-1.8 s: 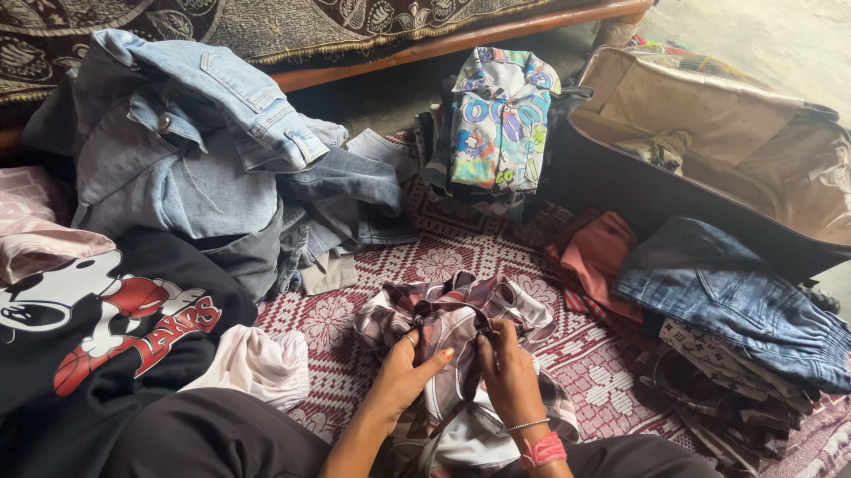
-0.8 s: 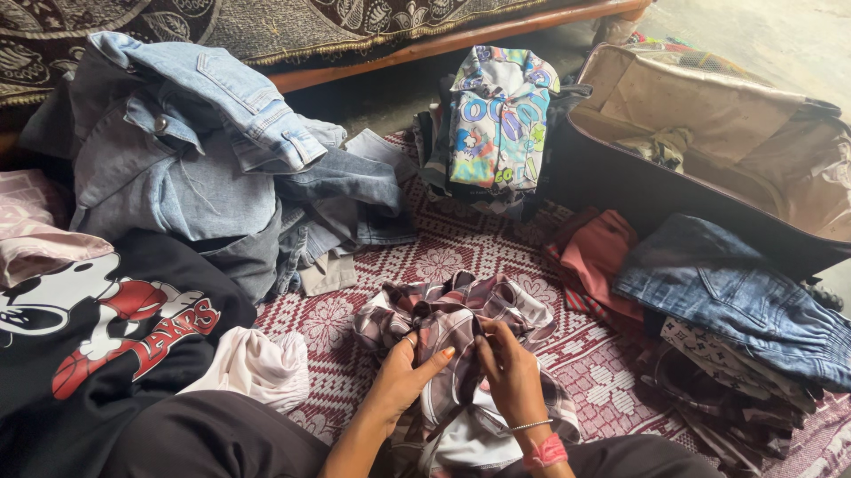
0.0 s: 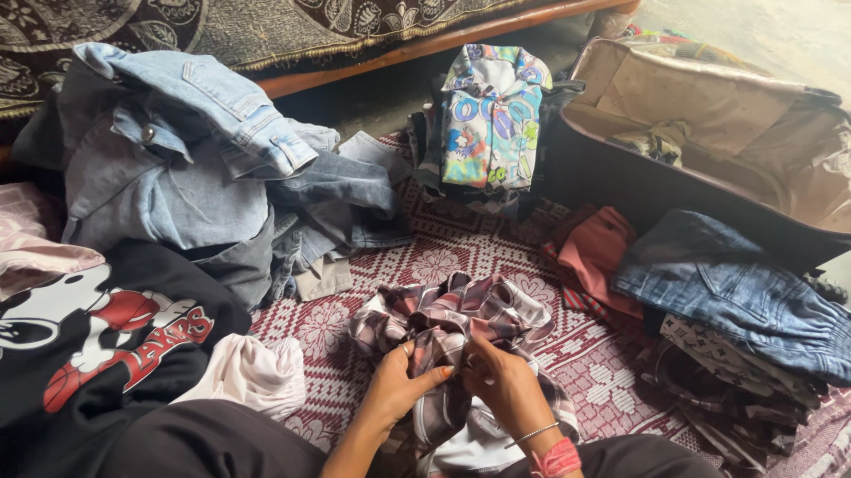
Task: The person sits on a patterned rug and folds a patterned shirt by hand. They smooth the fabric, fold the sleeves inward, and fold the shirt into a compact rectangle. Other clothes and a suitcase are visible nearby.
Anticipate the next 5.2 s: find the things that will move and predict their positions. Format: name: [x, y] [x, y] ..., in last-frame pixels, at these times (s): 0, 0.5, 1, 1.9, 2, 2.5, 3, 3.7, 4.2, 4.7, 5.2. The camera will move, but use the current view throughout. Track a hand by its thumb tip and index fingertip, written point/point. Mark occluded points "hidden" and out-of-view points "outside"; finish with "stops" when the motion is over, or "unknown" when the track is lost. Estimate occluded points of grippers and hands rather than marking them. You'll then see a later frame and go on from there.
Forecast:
left hand: [450, 371]/[441, 359] [446, 366]/[441, 347] [452, 360]/[449, 350] [413, 330]/[419, 345] [394, 322]/[406, 326] [403, 323]/[379, 296] [426, 340]/[412, 324] [439, 352]/[414, 329] [443, 353]/[409, 339] stops
right hand: [465, 377]/[466, 350] [466, 364]/[470, 340] [478, 350]/[479, 330] [459, 353]/[462, 331] [451, 360]/[455, 337] [466, 345]/[478, 337] [463, 340]/[475, 336] [452, 353]/[460, 343] [457, 354]/[464, 347] [455, 353]/[462, 346] [445, 364]/[456, 346]

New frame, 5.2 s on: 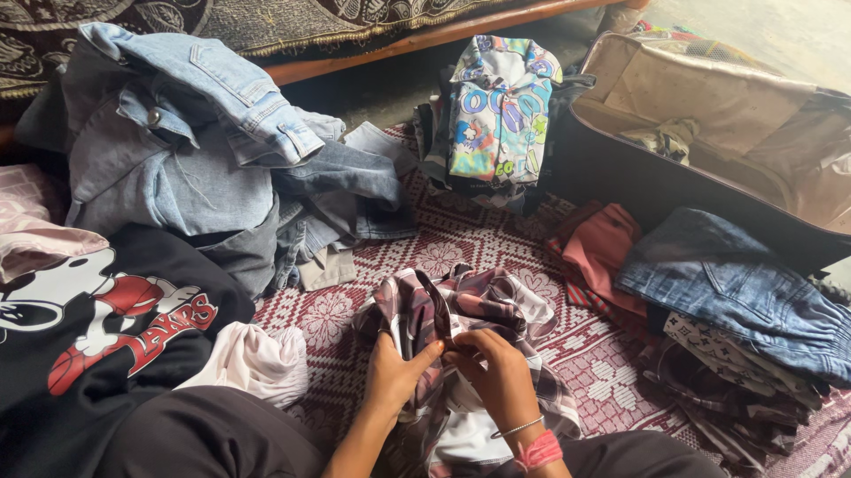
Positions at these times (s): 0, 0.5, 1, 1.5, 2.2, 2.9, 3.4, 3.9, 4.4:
left hand: [439, 346]/[407, 331] [444, 356]/[411, 349] [442, 357]/[408, 351] [440, 357]/[407, 344] [444, 357]/[421, 345] [458, 356]/[424, 346] [449, 347]/[408, 328] [456, 366]/[433, 369] [386, 327]/[412, 323]
right hand: [448, 357]/[459, 340] [454, 365]/[459, 347] [453, 365]/[457, 353] [448, 368]/[456, 349] [452, 365]/[459, 343] [474, 340]/[482, 325] [477, 338]/[484, 323] [488, 332]/[492, 316] [455, 354]/[461, 340]

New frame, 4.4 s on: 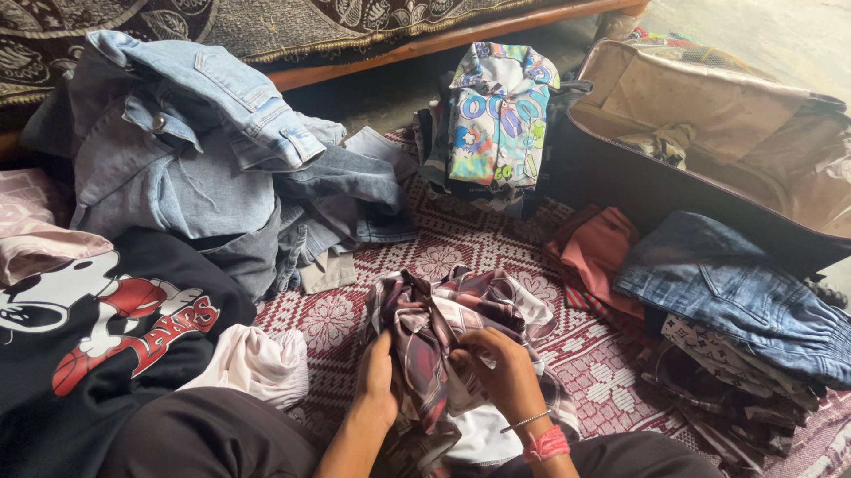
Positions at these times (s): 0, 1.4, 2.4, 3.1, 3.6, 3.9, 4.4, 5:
left hand: [389, 329]/[414, 325] [409, 323]/[436, 332] [400, 320]/[428, 329] [417, 326]/[443, 340] [416, 325]/[436, 338] [419, 328]/[443, 343] [418, 328]/[444, 340] [418, 325]/[444, 335]
right hand: [457, 355]/[463, 341] [455, 352]/[461, 350] [430, 373]/[443, 373] [453, 353]/[463, 344] [444, 358]/[453, 347] [443, 363]/[451, 352] [441, 362]/[453, 361] [454, 349]/[463, 341]

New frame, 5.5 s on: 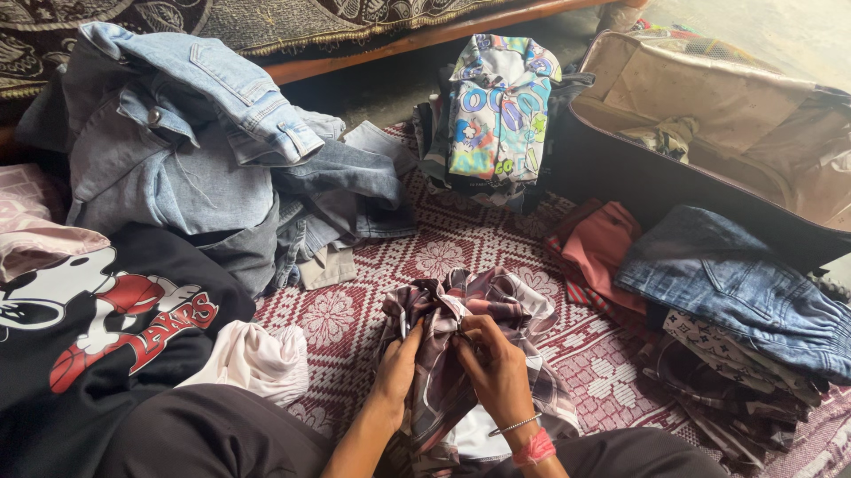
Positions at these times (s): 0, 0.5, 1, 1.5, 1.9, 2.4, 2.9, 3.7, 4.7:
maroon, pink and white patterned satin shirt: [457, 358] [457, 358] [457, 358] [458, 359] [458, 359] [461, 359] [459, 359] [457, 366] [551, 184]
left hand: [419, 323]/[445, 333] [419, 322]/[447, 337] [422, 325]/[444, 334] [422, 323]/[449, 343] [422, 323]/[449, 336] [427, 327]/[446, 337] [426, 326]/[440, 339] [457, 434]/[438, 432] [325, 179]/[346, 152]
right hand: [458, 343]/[465, 325] [463, 340]/[467, 322] [460, 344]/[464, 325] [458, 354]/[469, 343] [460, 350]/[475, 340] [486, 336]/[494, 331] [468, 345]/[477, 330] [520, 340]/[514, 327] [598, 262]/[606, 242]

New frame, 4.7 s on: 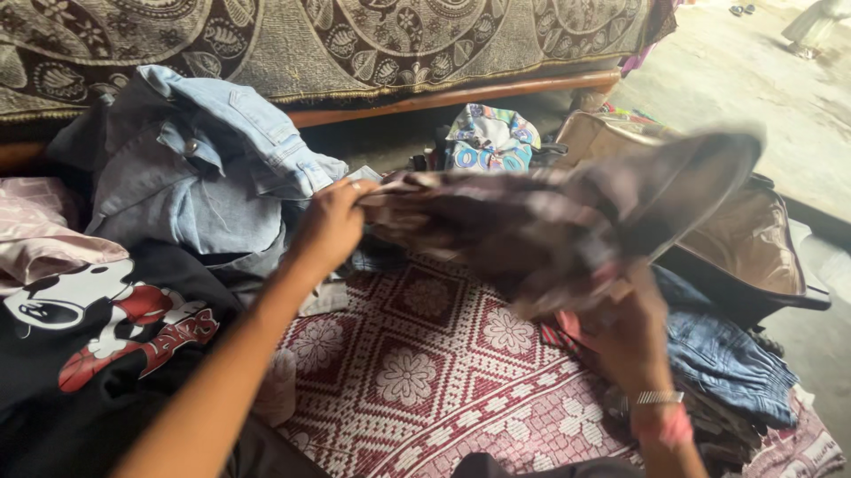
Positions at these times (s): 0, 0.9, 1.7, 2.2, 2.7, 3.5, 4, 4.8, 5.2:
maroon, pink and white patterned satin shirt: [552, 226] [460, 311] [448, 332] [446, 333] [448, 334] [455, 325] [452, 329] [448, 323] [416, 338]
left hand: [354, 207]/[375, 185] [401, 364]/[408, 320] [347, 399]/[361, 401] [348, 396]/[350, 394] [345, 376]/[345, 372] [323, 302]/[310, 309] [449, 398]/[446, 395] [412, 380]/[403, 358] [298, 297]/[282, 330]
right hand: [589, 294]/[596, 277] [446, 368]/[452, 367] [428, 433]/[433, 434] [416, 429]/[422, 401] [430, 442]/[434, 403] [444, 384]/[432, 371] [406, 465]/[385, 456] [511, 368]/[490, 326] [546, 341]/[561, 354]

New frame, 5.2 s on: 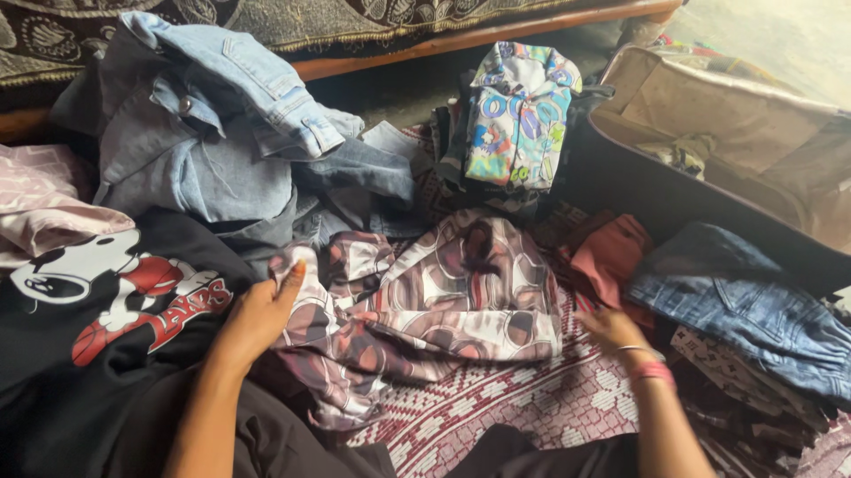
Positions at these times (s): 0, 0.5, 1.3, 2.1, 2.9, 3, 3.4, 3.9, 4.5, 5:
maroon, pink and white patterned satin shirt: [428, 312] [438, 287] [469, 314] [494, 277] [467, 314] [475, 315] [443, 313] [463, 309] [459, 304] [449, 294]
left hand: [302, 270]/[289, 303] [325, 222]/[311, 212] [346, 377]/[325, 361] [385, 302]/[352, 303] [317, 363]/[314, 362] [330, 346]/[318, 344] [367, 272]/[347, 237] [398, 262]/[371, 233] [399, 265]/[413, 223] [384, 258]/[406, 243]
right hand: [571, 314]/[587, 327] [612, 269]/[608, 266] [655, 361]/[641, 355] [630, 310]/[633, 326] [634, 335]/[644, 330] [625, 326]/[636, 315] [457, 312]/[453, 300] [463, 220]/[503, 224] [443, 207]/[451, 210] [451, 189]/[457, 182]

